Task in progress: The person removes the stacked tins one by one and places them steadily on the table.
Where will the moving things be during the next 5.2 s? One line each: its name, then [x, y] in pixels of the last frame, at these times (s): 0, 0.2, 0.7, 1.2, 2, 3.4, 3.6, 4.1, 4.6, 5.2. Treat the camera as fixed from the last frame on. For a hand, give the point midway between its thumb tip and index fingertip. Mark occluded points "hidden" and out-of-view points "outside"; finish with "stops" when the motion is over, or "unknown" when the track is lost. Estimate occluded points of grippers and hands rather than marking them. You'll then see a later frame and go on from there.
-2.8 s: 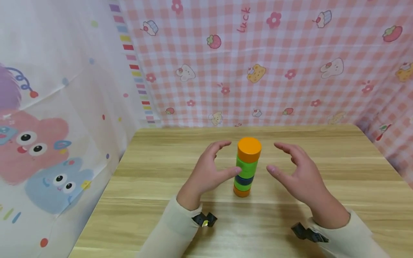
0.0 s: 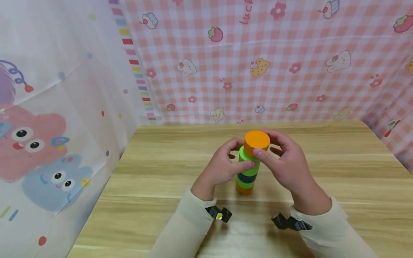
orange round tin: [257, 143] [260, 140] [266, 135] [268, 134] [266, 135] [259, 141] [259, 142] [260, 146] [261, 150] [263, 153]
right hand: [253, 139] [255, 136] [262, 131] [264, 130] [262, 131] [255, 139] [255, 140] [255, 144] [254, 149] [253, 153]

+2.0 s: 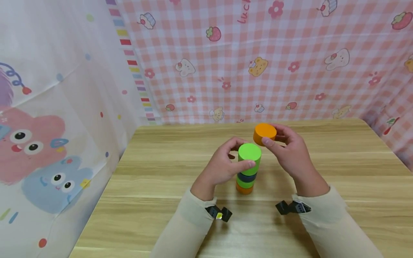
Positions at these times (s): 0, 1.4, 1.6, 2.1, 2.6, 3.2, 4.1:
orange round tin: [265, 134] [258, 140] [258, 142] [259, 145] [260, 149] [262, 152] [262, 157]
right hand: [261, 130] [255, 138] [254, 140] [255, 144] [254, 148] [252, 152] [252, 156]

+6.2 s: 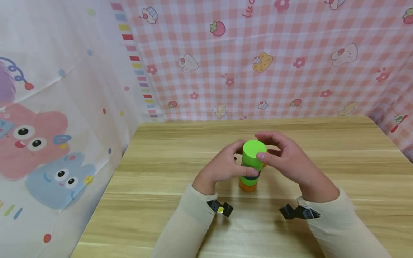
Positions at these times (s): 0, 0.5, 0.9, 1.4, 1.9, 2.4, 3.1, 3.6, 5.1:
green round tin: [254, 152] [254, 151] [256, 150] [266, 145] [278, 140] [278, 139] [274, 144] [279, 145] [284, 146]
right hand: [252, 144] [248, 149] [250, 148] [259, 143] [271, 137] [271, 138] [268, 140] [273, 142] [278, 143]

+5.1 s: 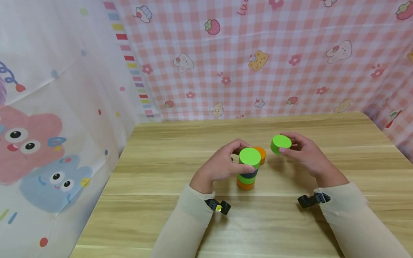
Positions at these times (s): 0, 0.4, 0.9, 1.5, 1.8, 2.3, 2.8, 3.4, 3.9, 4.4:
green round tin: [281, 144] [280, 149] [279, 153] stops
right hand: [274, 141] [273, 145] [272, 149] [272, 151] [272, 150] [277, 137] [266, 139] [256, 147] [253, 150] [248, 154]

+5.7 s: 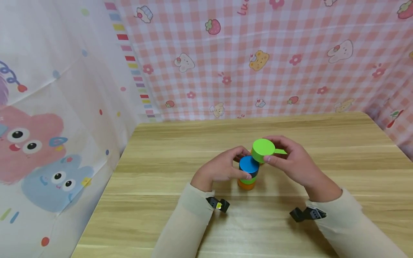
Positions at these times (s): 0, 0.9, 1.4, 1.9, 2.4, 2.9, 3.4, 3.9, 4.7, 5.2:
green round tin: [263, 150] [277, 144] [291, 141] [300, 144] [303, 149] [301, 153] stops
blue round tin: [249, 166] [249, 166] [249, 166] [249, 166] [249, 166] [249, 166] [249, 166] [249, 166] [310, 138] [322, 154]
green round tin: [248, 181] [248, 181] [248, 181] [248, 181] [248, 181] [248, 181] [248, 181] [250, 180] [239, 155] [238, 156]
left hand: [249, 165] [249, 166] [249, 166] [249, 166] [249, 166] [250, 166] [250, 165] [248, 170] [239, 155] [238, 154]
right hand: [259, 146] [272, 140] [285, 139] [294, 141] [297, 146] [294, 149] [296, 140] [255, 153] [303, 137] [318, 149]

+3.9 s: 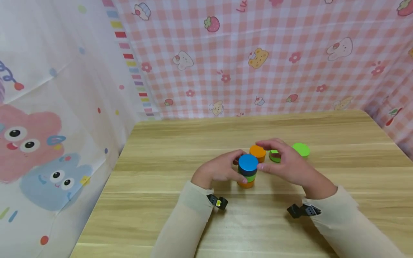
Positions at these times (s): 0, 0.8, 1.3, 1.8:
blue round tin: [248, 165] [309, 137] [321, 152] [320, 152]
green round tin: [249, 178] [238, 154] stops
left hand: [247, 168] [238, 154] [237, 152] [241, 172]
right hand: [254, 152] [302, 135] [317, 147] [326, 146]

